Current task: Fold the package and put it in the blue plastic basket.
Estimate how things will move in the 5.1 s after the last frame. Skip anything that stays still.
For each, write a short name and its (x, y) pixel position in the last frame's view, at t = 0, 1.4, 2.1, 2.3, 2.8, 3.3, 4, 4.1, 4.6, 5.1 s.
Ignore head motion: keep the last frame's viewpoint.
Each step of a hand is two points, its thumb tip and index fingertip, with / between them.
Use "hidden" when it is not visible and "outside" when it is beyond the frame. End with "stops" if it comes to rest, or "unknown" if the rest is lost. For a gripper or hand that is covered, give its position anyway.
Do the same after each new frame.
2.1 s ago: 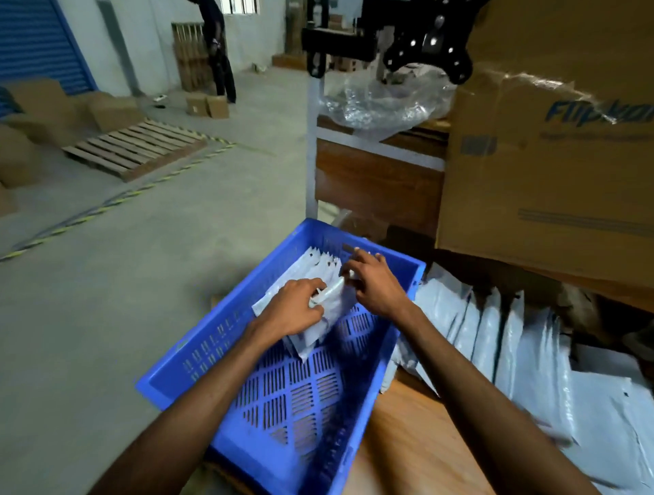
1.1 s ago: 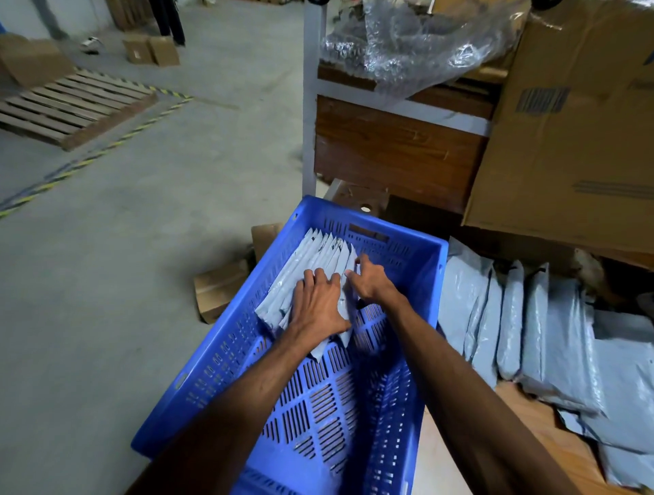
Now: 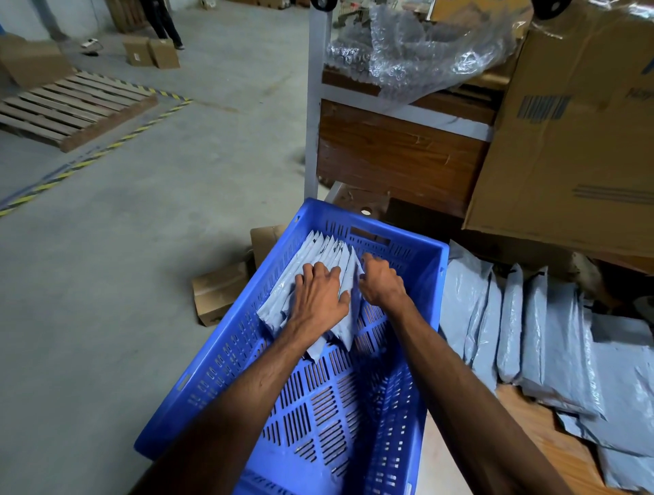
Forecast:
grey plastic mailer package: (510, 322) (510, 322) (521, 340) (534, 366) (585, 485) outside outside outside stops
left hand: (346, 290)/(335, 272) (521, 404)/(511, 376) (532, 396)/(525, 393) (541, 426)/(542, 429) (558, 482)/(558, 460) outside/(531, 478) outside/(538, 467) outside/(539, 465) outside/(538, 460) outside/(535, 460)
right hand: (365, 278)/(366, 263) (559, 407)/(558, 379) (532, 421)/(542, 392) (537, 433)/(554, 416) outside outside outside/(591, 486) outside/(578, 482) outside/(570, 475) outside/(569, 474)

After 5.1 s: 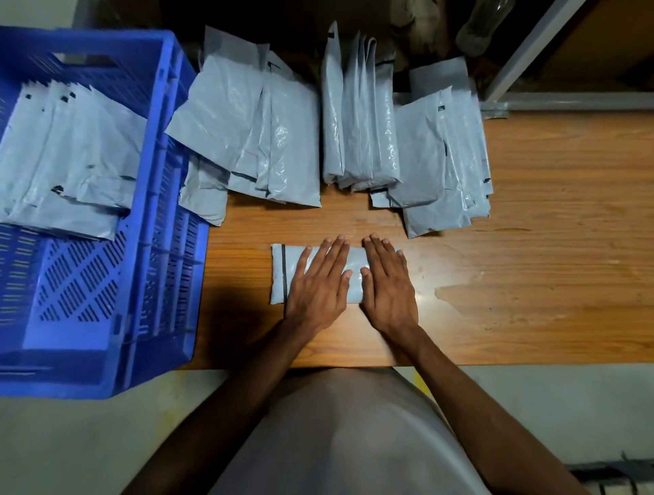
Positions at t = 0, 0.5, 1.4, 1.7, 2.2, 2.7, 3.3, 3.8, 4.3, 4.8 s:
left hand: (346, 270)/(343, 242) (331, 263)/(328, 236) (316, 265)/(311, 236) (316, 265)/(311, 237) (300, 267)/(298, 237) (302, 266)/(299, 236) (302, 268)/(301, 237) (306, 269)/(307, 245) (310, 307)/(312, 282) (326, 273)/(322, 242)
right hand: (369, 269)/(372, 241) (366, 269)/(369, 241) (344, 268)/(343, 239) (344, 269)/(342, 240) (323, 270)/(326, 240) (324, 268)/(324, 237) (331, 265)/(326, 244) (368, 278)/(371, 245) (370, 304)/(369, 286) (359, 276)/(361, 245)

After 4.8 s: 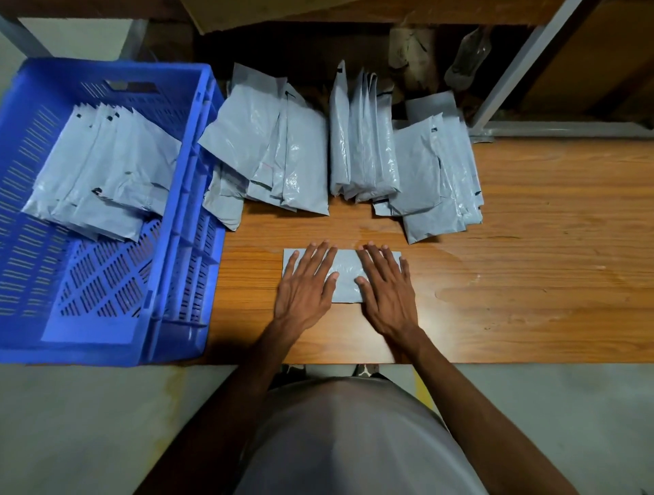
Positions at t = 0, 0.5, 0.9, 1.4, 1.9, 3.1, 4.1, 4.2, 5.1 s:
left hand: (333, 272)/(330, 245) (334, 272)/(330, 245) (334, 272)/(330, 246) (322, 271)/(317, 244) (320, 271)/(319, 243) (345, 273)/(339, 245) (347, 273)/(341, 245) (347, 273)/(341, 245) (294, 265)/(275, 241)
right hand: (364, 276)/(366, 248) (363, 275)/(364, 248) (364, 275)/(364, 250) (345, 276)/(346, 248) (344, 274)/(345, 246) (368, 271)/(370, 246) (367, 269)/(368, 246) (367, 270)/(368, 246) (398, 265)/(410, 240)

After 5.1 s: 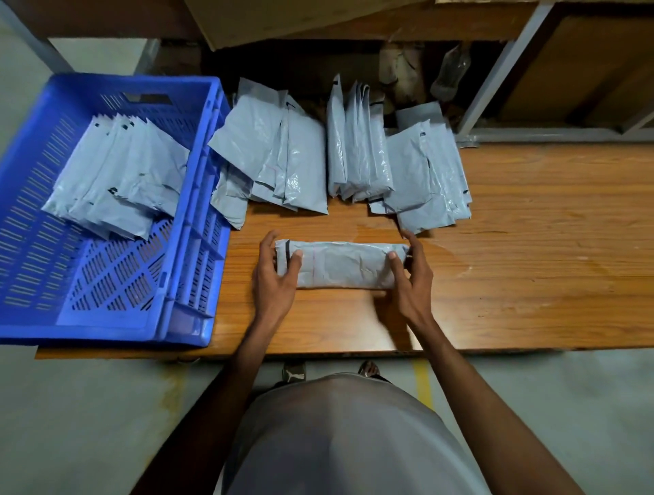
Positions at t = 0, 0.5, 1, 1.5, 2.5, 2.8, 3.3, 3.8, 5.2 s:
grey plastic mailer package: (341, 264) (342, 274) (340, 274) (341, 273) (338, 273) (337, 272) (339, 274) (335, 272) (130, 166)
left hand: (296, 255)/(278, 234) (337, 273)/(331, 248) (336, 270)/(331, 246) (337, 268)/(333, 245) (317, 270)/(311, 245) (318, 270)/(311, 245) (318, 269)/(312, 245) (319, 272)/(315, 250) (134, 180)/(126, 170)
right hand: (393, 253)/(404, 232) (364, 271)/(366, 248) (360, 271)/(360, 246) (359, 270)/(359, 246) (338, 272)/(337, 246) (337, 272)/(335, 246) (340, 266)/(336, 249) (347, 262)/(344, 240) (150, 133)/(138, 126)

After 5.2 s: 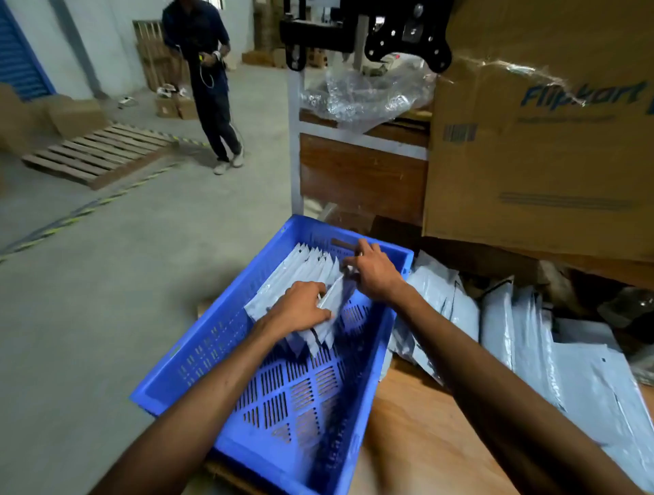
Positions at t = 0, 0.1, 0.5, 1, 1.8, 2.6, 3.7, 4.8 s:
grey plastic mailer package: (335, 304) (336, 310) (336, 304) (333, 301) (332, 307) (352, 309) stops
grey plastic mailer package: (497, 325) (497, 325) (497, 325) (497, 325) (497, 325) (497, 325) (499, 328) (538, 436)
left hand: (330, 315)/(324, 302) (333, 321)/(325, 306) (330, 316)/(321, 302) (310, 322)/(317, 294) (337, 308)/(324, 290) (375, 289)/(372, 271) (508, 390)/(501, 357) (516, 429)/(526, 402)
right hand: (351, 278)/(343, 270) (353, 281)/(347, 278) (344, 272)/(353, 283) (336, 280)/(347, 277) (341, 276)/(349, 273) (405, 273)/(407, 257) (538, 414)/(531, 384) (624, 489)/(605, 473)

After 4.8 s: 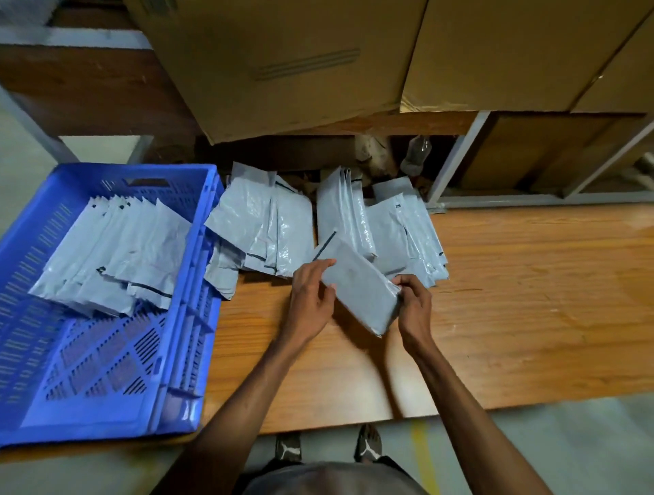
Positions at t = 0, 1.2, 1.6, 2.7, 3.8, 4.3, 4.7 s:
grey plastic mailer package: (358, 284) (353, 338) stops
left hand: (330, 286)/(333, 263) (355, 334)/(349, 308) (354, 335)/(349, 308) (333, 335)/(329, 309) (318, 334)/(315, 309) (318, 334)/(314, 308) (343, 333)/(338, 307)
right hand: (401, 292)/(391, 288) (380, 334)/(380, 311) (379, 335)/(379, 309) (355, 337)/(353, 309) (340, 337)/(336, 312) (338, 337)/(334, 312) (371, 332)/(370, 309)

